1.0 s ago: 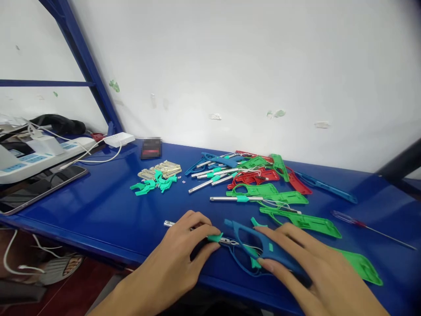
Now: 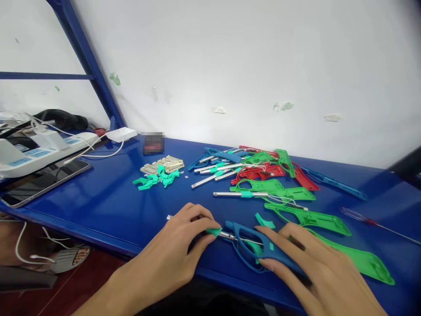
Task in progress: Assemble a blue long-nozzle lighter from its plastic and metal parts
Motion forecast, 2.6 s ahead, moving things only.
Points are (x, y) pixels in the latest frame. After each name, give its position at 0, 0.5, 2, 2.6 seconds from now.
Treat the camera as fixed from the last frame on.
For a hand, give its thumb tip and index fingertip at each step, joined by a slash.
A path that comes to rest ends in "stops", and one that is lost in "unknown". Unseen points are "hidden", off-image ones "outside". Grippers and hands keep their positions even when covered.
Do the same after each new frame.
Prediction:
blue plastic casing half: (268, 247) (268, 247) (280, 255) (276, 258)
left hand: (211, 231)/(224, 234) (211, 230)/(223, 228) (224, 234)/(238, 218) (229, 234)/(239, 234)
right hand: (268, 261)/(257, 229) (269, 259)/(258, 229) (280, 268)/(270, 234) (273, 273)/(264, 236)

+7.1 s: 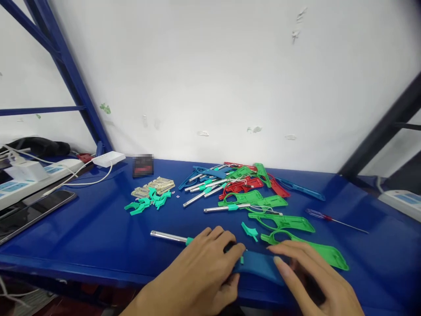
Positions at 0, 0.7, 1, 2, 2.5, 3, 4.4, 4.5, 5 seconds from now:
blue long-nozzle lighter body: (241, 259) (232, 250) (232, 250) (218, 248) stops
blue plastic casing half: (260, 264) (246, 253) (247, 253) (239, 252) stops
left hand: (237, 272)/(247, 255) (225, 258)/(232, 253) (224, 258)/(233, 249) (175, 206)/(187, 205) (139, 194)/(145, 202) (156, 202)/(153, 196) (159, 188)/(157, 198) (165, 190)/(162, 201) (219, 223)/(217, 230)

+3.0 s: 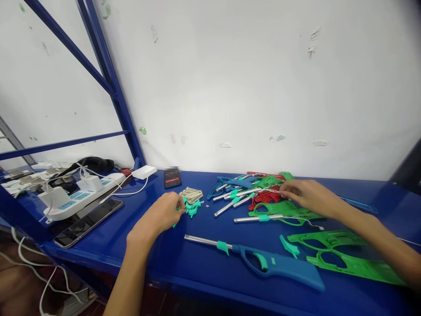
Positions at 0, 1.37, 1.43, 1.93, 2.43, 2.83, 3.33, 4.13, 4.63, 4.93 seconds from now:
blue long-nozzle lighter body: (254, 258) (254, 258) (254, 258) (254, 258) (254, 258) (257, 260) (255, 250) (230, 248) (234, 249) (234, 250)
screwdriver with purple and red handle: (419, 235) (419, 235) (419, 235) (404, 231) hidden (344, 280) (334, 270) hidden hidden hidden
left hand: (189, 210)/(185, 204) (193, 196)/(192, 206) (199, 198)/(197, 208) (257, 230)/(255, 238) (271, 237)/(276, 242) (240, 210)/(242, 218) (246, 218)/(248, 226) (287, 254)/(293, 260) (299, 260)/(308, 270) (299, 262)/(310, 269)
right hand: (280, 196)/(281, 193) (323, 171)/(324, 171) (349, 169)/(349, 172) (374, 224)/(377, 230) (379, 240)/(374, 247) (301, 277)/(291, 259) (296, 269)/(287, 253) (420, 256)/(375, 261) (393, 239)/(366, 268) (395, 238)/(368, 269)

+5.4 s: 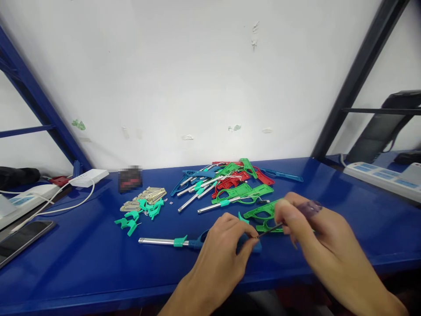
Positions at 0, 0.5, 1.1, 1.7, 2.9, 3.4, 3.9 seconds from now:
screwdriver with purple and red handle: (289, 220) (282, 211) (278, 213) (277, 211) (264, 215) (259, 216) (261, 218)
left hand: (252, 239)/(259, 242) (255, 239)/(261, 243) (248, 247)/(262, 239) (254, 242)/(260, 243) (251, 239)/(258, 243) (256, 244)/(258, 241) (253, 243)/(256, 240)
right hand: (280, 203)/(287, 233) (261, 205)/(261, 215) (259, 206)/(259, 218) (262, 201)/(261, 214) (256, 203)/(256, 202) (263, 206)/(255, 202) (277, 206)/(256, 200)

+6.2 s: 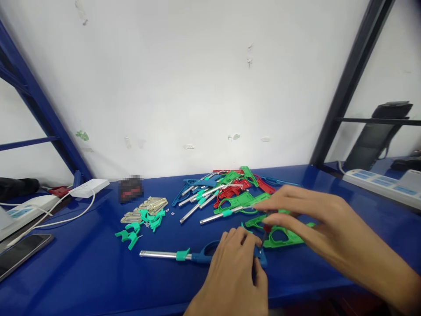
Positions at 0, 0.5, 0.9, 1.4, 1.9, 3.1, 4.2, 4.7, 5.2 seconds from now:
screwdriver with purple and red handle: (267, 228) (269, 229) (271, 229) (274, 230) (271, 232) (273, 237) hidden hidden hidden

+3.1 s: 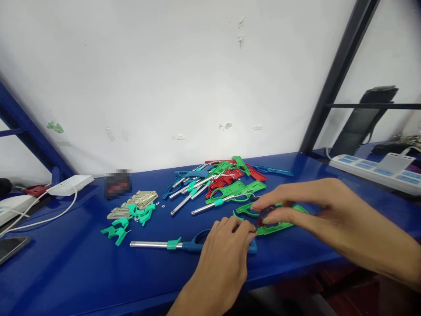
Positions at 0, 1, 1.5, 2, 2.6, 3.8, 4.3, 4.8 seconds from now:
screwdriver with purple and red handle: (260, 221) hidden hidden hidden (262, 222) (257, 217) (276, 201) (288, 191)
left hand: (247, 234)/(257, 238) (248, 244)/(255, 238) (252, 242)/(253, 236) (249, 242)/(253, 239) (246, 238)/(254, 238) (247, 238)/(255, 242) (255, 252)/(260, 241) (163, 243)/(181, 225)

